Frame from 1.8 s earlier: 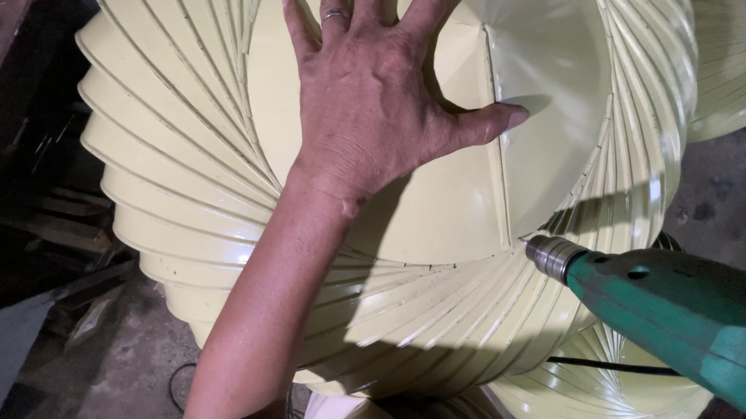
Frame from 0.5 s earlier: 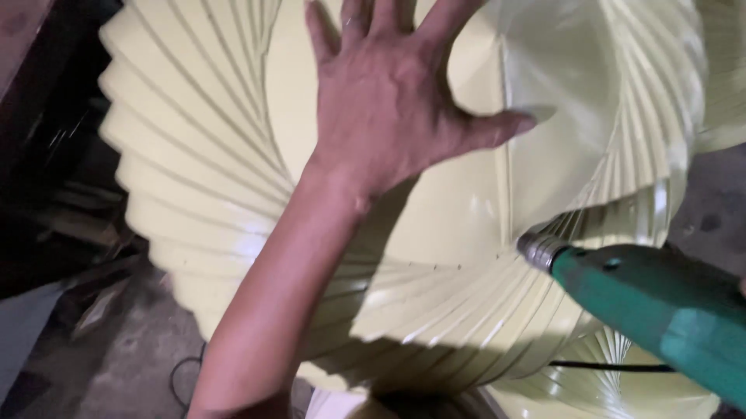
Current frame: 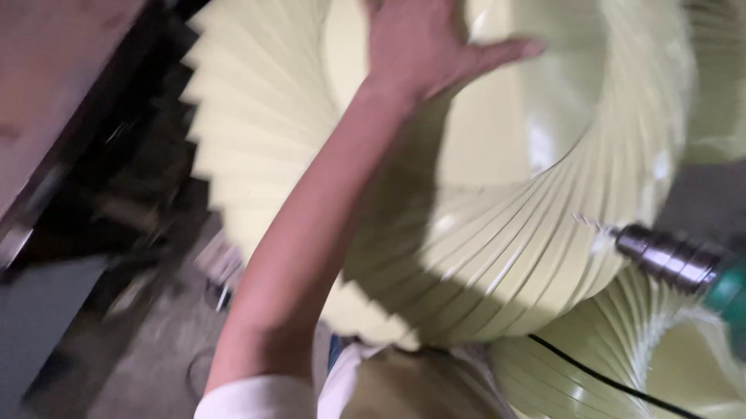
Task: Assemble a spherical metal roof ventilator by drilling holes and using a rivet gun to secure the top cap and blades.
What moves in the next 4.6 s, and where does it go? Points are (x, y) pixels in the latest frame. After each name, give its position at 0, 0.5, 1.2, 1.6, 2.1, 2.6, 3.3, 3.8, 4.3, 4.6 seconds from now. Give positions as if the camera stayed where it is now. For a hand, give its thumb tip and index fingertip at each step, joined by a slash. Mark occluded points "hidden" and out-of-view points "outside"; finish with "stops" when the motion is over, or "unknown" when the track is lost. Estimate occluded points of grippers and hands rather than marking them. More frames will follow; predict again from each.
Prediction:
green electric drill: hidden (439, 362) (346, 232) (370, 232) (329, 265) stops
blue hand rivet gun: hidden outside outside outside (249, 242) (405, 318) (408, 342) (396, 343) (400, 353) (401, 351)
clear plastic tub of rivets: hidden outside outside outside outside (250, 258) (326, 268) (300, 286) stops
pale yellow spherical roof ventilator: (448, 156) (457, 188) stops

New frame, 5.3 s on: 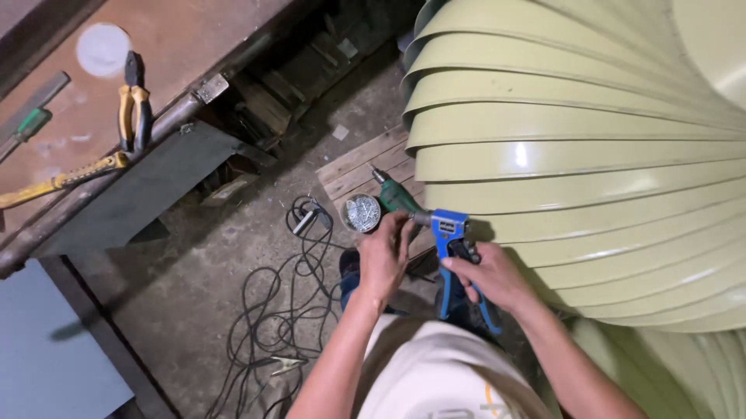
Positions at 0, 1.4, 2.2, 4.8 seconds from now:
blue hand rivet gun: (458, 258) (529, 265) (504, 263) hidden
left hand: (408, 223)/(404, 215) (552, 218)/(542, 202) (514, 203)/(507, 177) outside
right hand: (448, 264)/(458, 275) (537, 270)/(516, 255) (461, 288)/(485, 244) unknown

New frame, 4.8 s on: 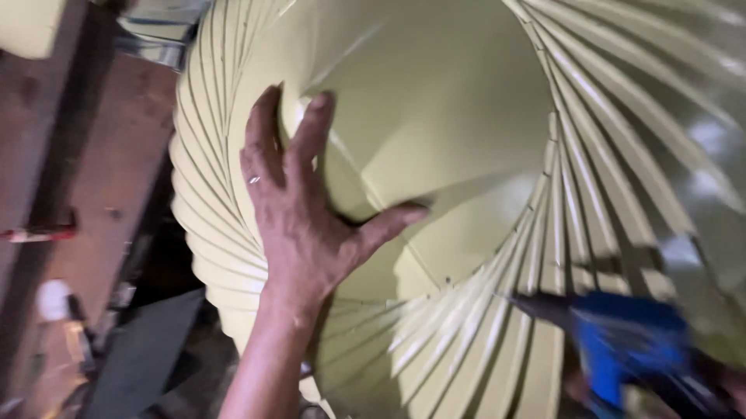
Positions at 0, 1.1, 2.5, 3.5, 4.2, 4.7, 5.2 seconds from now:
blue hand rivet gun: hidden (601, 355) (559, 342) (539, 349) outside outside (327, 349)
pale yellow spherical roof ventilator: (443, 186) (389, 198) (397, 184) (402, 182) (441, 231) stops
left hand: (417, 201)/(312, 100) (435, 234)/(360, 112) (427, 220)/(350, 116) (426, 217)/(347, 120) (278, 259)/(239, 221) (370, 399)/(387, 410) (322, 344)/(332, 352)

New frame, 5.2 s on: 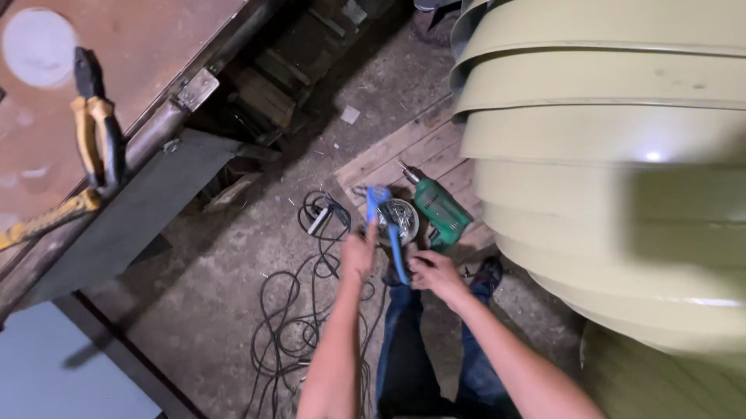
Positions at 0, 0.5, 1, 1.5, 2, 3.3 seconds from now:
blue hand rivet gun: (384, 227) (356, 182) (355, 196) stops
pale yellow spherical roof ventilator: (618, 151) (618, 151) (688, 125) (702, 111) (713, 115) (686, 98)
left hand: (376, 221)/(368, 234) (354, 186)/(342, 177) (455, 96)/(431, 62) (547, 163)/(498, 97) (613, 136)/(574, 50) outside
right hand: (415, 262)/(415, 256) (477, 286)/(473, 288) (690, 349)/(648, 338) (743, 329)/(731, 325) outside outside

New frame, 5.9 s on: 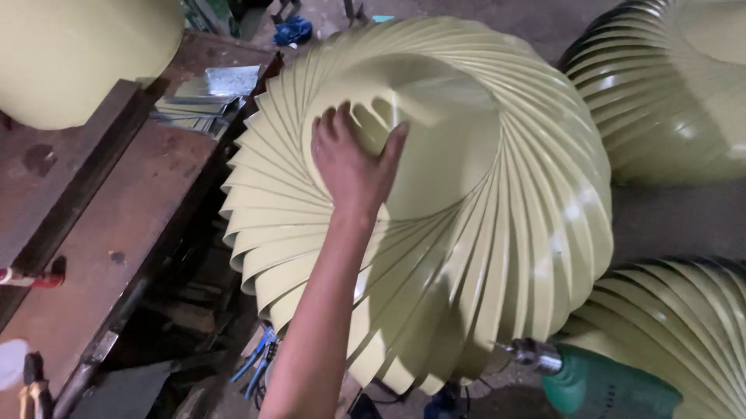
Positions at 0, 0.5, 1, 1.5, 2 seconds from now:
green electric drill: hidden hidden (589, 286) (462, 265) (459, 264)
pale yellow spherical roof ventilator: (417, 198) (421, 202) (408, 195) (384, 195) (380, 195)
left hand: (404, 129)/(342, 104) (436, 132)/(383, 94) (441, 126)/(390, 88) stops

